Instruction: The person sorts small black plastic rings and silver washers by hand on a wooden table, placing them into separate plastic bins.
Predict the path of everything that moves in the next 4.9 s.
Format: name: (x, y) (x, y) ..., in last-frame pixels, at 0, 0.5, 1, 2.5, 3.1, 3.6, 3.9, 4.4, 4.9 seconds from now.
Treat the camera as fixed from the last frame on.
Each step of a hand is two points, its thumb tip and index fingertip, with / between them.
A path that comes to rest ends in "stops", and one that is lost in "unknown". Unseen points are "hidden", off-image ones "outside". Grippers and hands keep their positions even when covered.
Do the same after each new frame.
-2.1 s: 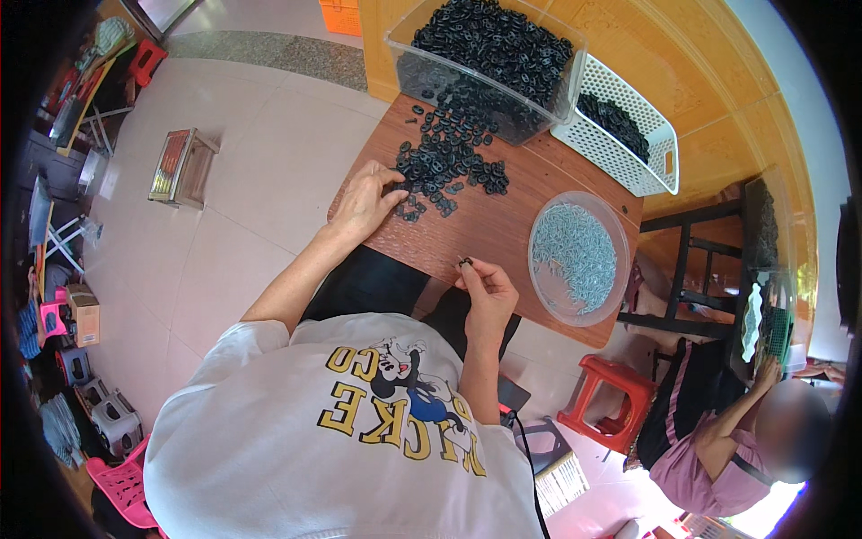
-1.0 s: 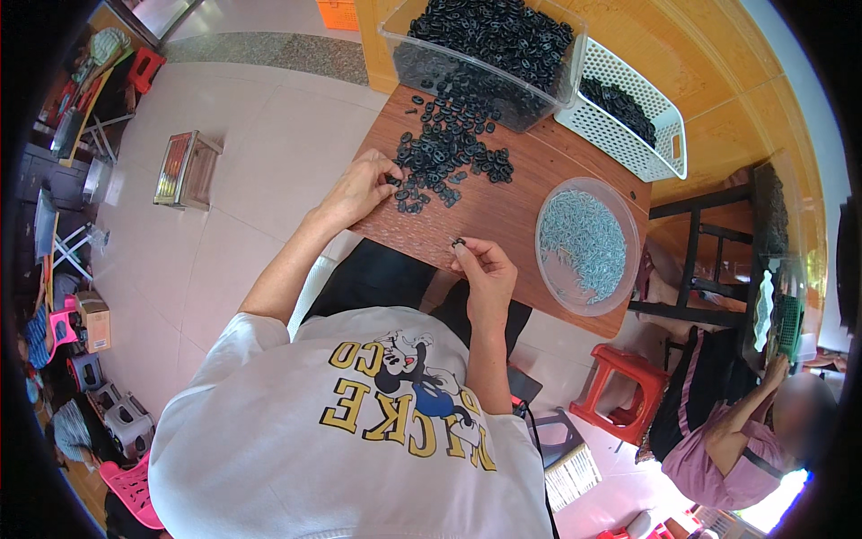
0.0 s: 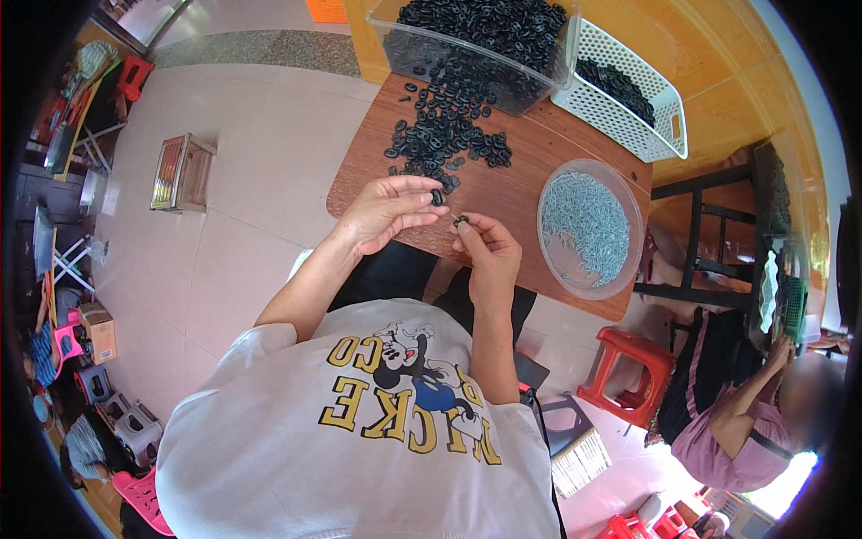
small black plastic insert with wire clip: (461, 220) (460, 222) (455, 227) (457, 227) (453, 229) (453, 230) (452, 231) (451, 237) hidden
black oval plastic ring: (436, 197) (446, 209) (448, 215) (456, 221) (452, 225) (453, 228) (452, 228) (451, 235) hidden
left hand: (425, 194)/(437, 186) (432, 204)/(444, 196) (438, 219)/(448, 204) (446, 226)/(453, 215) (444, 233)/(451, 222) (442, 237)/(453, 222) (441, 240)/(452, 222) (440, 244)/(449, 230) (393, 206)/(399, 184)
right hand: (463, 226)/(464, 215) (464, 229)/(465, 220) (459, 232)/(457, 227) (460, 233)/(460, 228) (456, 238)/(458, 231) (453, 242)/(458, 219) (453, 241)/(458, 220) (454, 245)/(457, 228) (575, 160)/(577, 141)

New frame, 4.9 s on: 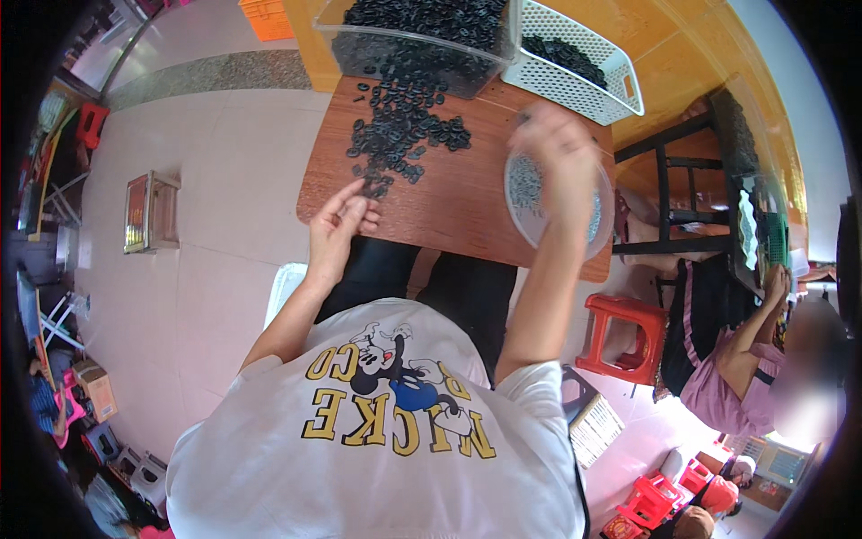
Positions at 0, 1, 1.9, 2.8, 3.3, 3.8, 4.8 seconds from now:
small black plastic insert: hidden (393, 189) hidden (473, 270) (493, 235) (462, 227) (447, 245)
small silver wire clip: hidden hidden hidden hidden (476, 220) (456, 224) (443, 244)
left hand: (362, 203)/(365, 181) (353, 181)/(352, 177) (514, 204)/(516, 196) (551, 228)/(552, 227) (469, 214)/(474, 214) (446, 218)/(449, 211) (437, 239)/(441, 228)
right hand: (533, 127)/(532, 110) (400, 189)/(405, 184) (478, 221)/(470, 215) (476, 272)/(475, 261) (492, 244)/(493, 228) (463, 235)/(463, 219) (449, 254)/(451, 240)

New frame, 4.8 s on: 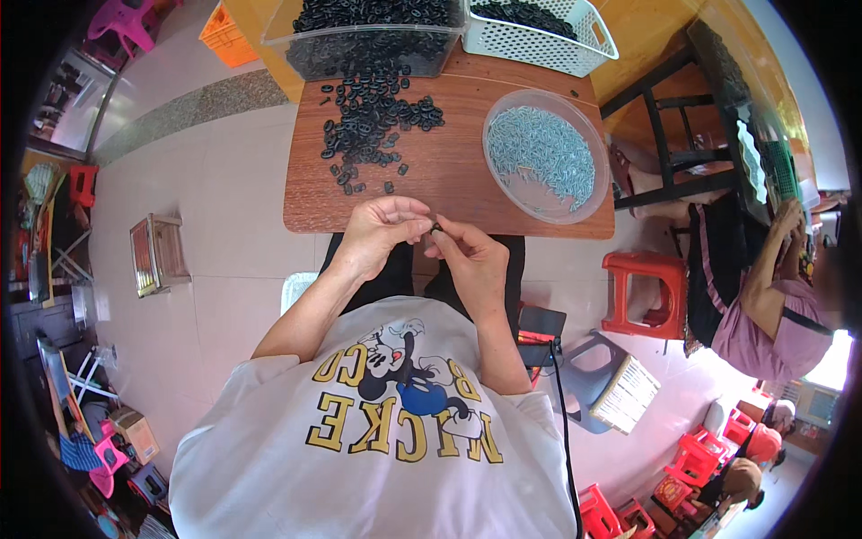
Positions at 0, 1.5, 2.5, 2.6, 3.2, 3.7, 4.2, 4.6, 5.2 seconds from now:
small black plastic insert: (435, 226) (433, 220) (426, 225) (426, 228) (424, 227) (452, 219) (430, 219) (417, 199) (415, 203)
small silver wire clip: (431, 226) (428, 223) (422, 228) (422, 230) (420, 228) (445, 216) (423, 217) (410, 198) (411, 199)
black oval plastic ring: hidden hidden hidden hidden hidden (354, 176) (344, 180) (370, 175) (406, 187)
left hand: (423, 223)/(426, 211) (418, 220)/(419, 204) (410, 223)/(413, 206) (413, 225)/(416, 206) (411, 226)/(415, 207) (349, 191)/(345, 176) (341, 189)/(336, 174) (359, 178)/(370, 168) (395, 195)/(396, 181)
right hand: (439, 235)/(438, 221) (436, 225)/(433, 221) (429, 232)/(427, 225) (429, 235)/(426, 229) (425, 233)/(422, 227) (456, 223)/(453, 217) (433, 222)/(432, 216) (420, 205)/(417, 198) (419, 206)/(420, 200)

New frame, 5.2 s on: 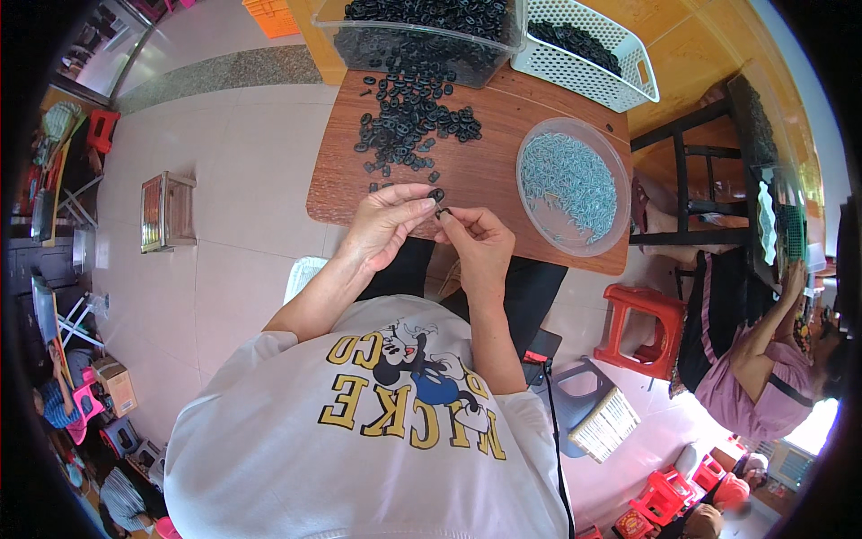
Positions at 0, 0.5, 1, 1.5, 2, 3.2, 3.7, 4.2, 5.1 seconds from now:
black oval plastic ring: (435, 195) (435, 203) (444, 210) (442, 215) (439, 218) hidden hidden hidden hidden
left hand: (423, 202)/(425, 188) (426, 210)/(427, 197) (431, 219)/(436, 203) (428, 228)/(435, 205) (428, 229)/(434, 210) (346, 173)/(351, 155) (375, 192)/(370, 177) (365, 191)/(366, 176) (370, 171)/(373, 161)
right hand: (445, 217)/(446, 211) (449, 218)/(449, 216) (443, 225)/(449, 199) (442, 228)/(447, 204) (438, 233)/(444, 207) (571, 54)/(605, 54) (395, 185)/(397, 176) (385, 200)/(384, 197) (391, 204)/(390, 205)

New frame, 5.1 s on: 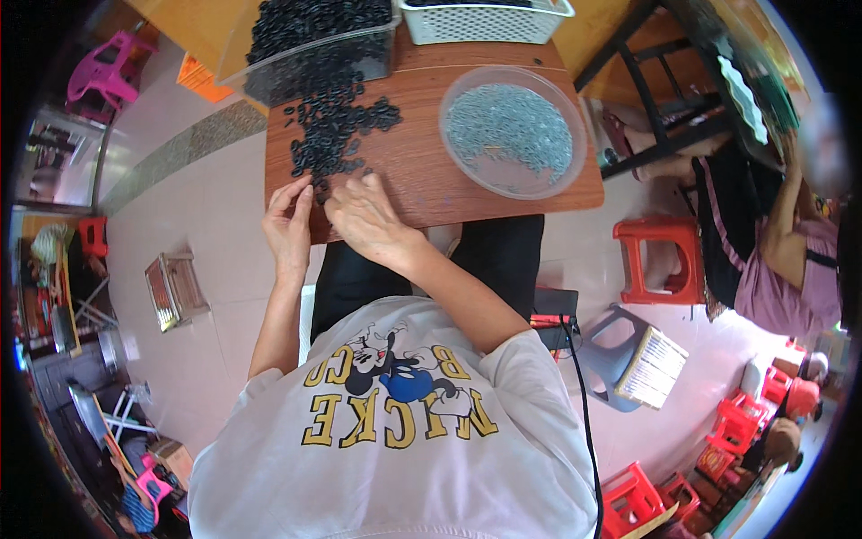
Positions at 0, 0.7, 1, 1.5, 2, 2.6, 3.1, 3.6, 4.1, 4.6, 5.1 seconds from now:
small black plastic insert: (325, 197) hidden hidden hidden hidden (480, 244) (464, 209) (437, 204) (441, 210) (435, 214) (424, 211)
small silver wire clip: hidden hidden hidden hidden hidden (525, 157) (448, 203) (431, 203) (437, 211) (431, 216) (417, 208)
left hand: (311, 190)/(311, 180) (501, 161)/(509, 155) (484, 161)/(489, 154) (512, 170)/(513, 167) (505, 161)/(510, 156) (520, 163)/(523, 158) (434, 201)/(438, 194) (419, 199)/(421, 192) (425, 210)/(427, 199) (424, 213)/(425, 201) (298, 174)/(293, 170)
right hand: (340, 213)/(341, 215) (479, 261)/(484, 253) (475, 255)/(479, 247) (473, 252)/(478, 245) (472, 254)/(475, 245) (478, 253)/(484, 245) (463, 214)/(463, 206) (441, 212)/(441, 202) (442, 218)/(441, 212) (437, 219)/(437, 215) (427, 214)/(427, 208)

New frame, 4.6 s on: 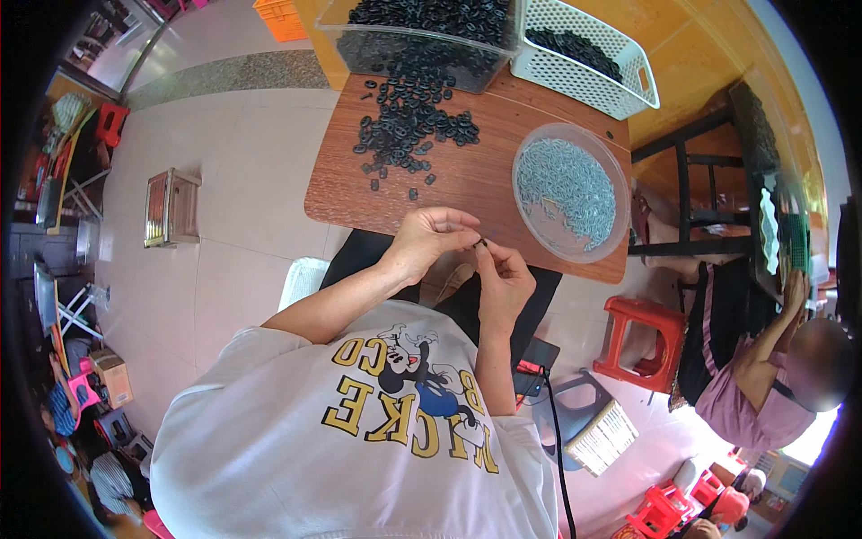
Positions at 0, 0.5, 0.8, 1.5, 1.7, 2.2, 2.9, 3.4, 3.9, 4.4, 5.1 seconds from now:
small black plastic insert: (481, 241) (471, 234) (458, 236) (455, 220) (456, 220) (454, 220) (454, 228) (452, 219) hidden hidden hidden
small silver wire clip: (477, 241) (465, 229) (451, 232) (451, 214) (454, 216) hidden hidden hidden hidden hidden hidden
black oval plastic ring: hidden hidden (358, 153) (445, 205) (447, 208) (453, 216) (454, 225) (452, 218) hidden hidden hidden
small black plastic insert: (412, 194) (412, 194) (412, 194) (412, 194) (412, 194) (412, 194) (412, 194) (412, 194) (412, 194) (441, 180) (481, 274)
left hand: (472, 236)/(476, 226) (358, 150)/(354, 143) (355, 156)/(350, 145) (429, 204)/(437, 198) (433, 208)/(439, 201) (443, 224)/(449, 211) (443, 237)/(450, 220) (439, 227)/(447, 201) (389, 209)/(401, 197) (412, 186)/(423, 181) (540, 215)/(540, 209)
right hand: (482, 246)/(482, 242) (473, 238)/(475, 232) (461, 241)/(463, 235) (460, 225)/(461, 215) (461, 225)/(461, 216) (460, 226)/(463, 209) (455, 238)/(459, 219) (465, 221)/(467, 205) (479, 149)/(484, 131) (437, 182)/(442, 177) (479, 283)/(486, 266)

